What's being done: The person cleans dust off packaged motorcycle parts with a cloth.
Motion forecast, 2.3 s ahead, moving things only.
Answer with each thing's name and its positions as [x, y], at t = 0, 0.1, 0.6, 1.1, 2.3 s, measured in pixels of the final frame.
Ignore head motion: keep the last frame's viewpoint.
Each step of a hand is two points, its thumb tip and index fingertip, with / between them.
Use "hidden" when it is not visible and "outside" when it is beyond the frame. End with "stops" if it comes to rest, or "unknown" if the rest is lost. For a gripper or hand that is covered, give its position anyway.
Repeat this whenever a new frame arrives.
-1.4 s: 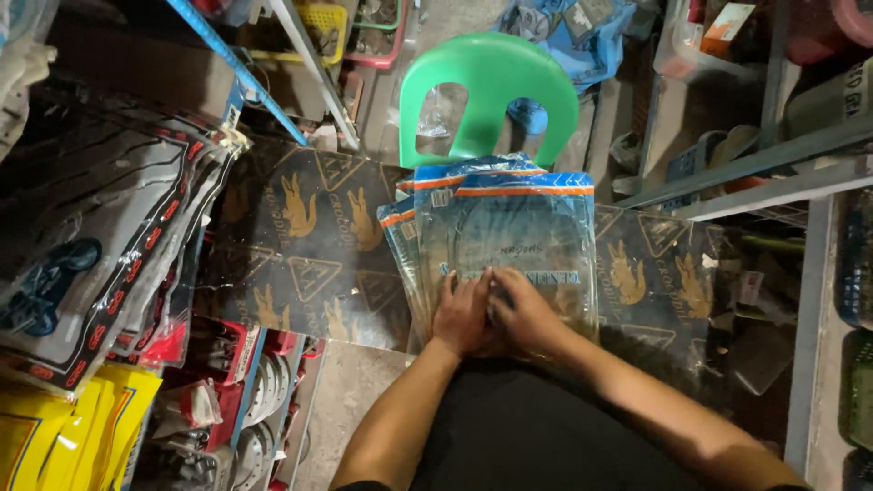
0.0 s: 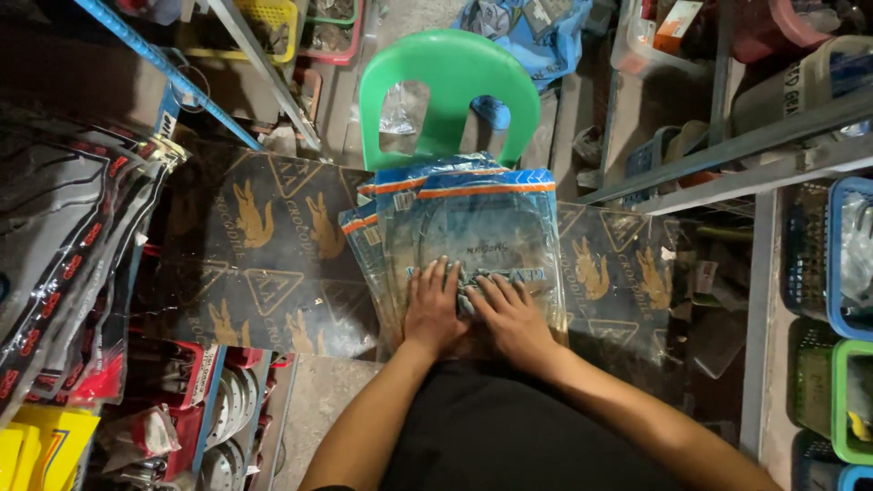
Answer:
small grey-green cloth: [471, 296] [469, 294] [469, 215] [480, 302] [492, 276]
right hand: [490, 320]/[471, 287] [489, 318]/[469, 285] [494, 238]/[474, 207] [484, 338]/[475, 293] [506, 303]/[497, 270]

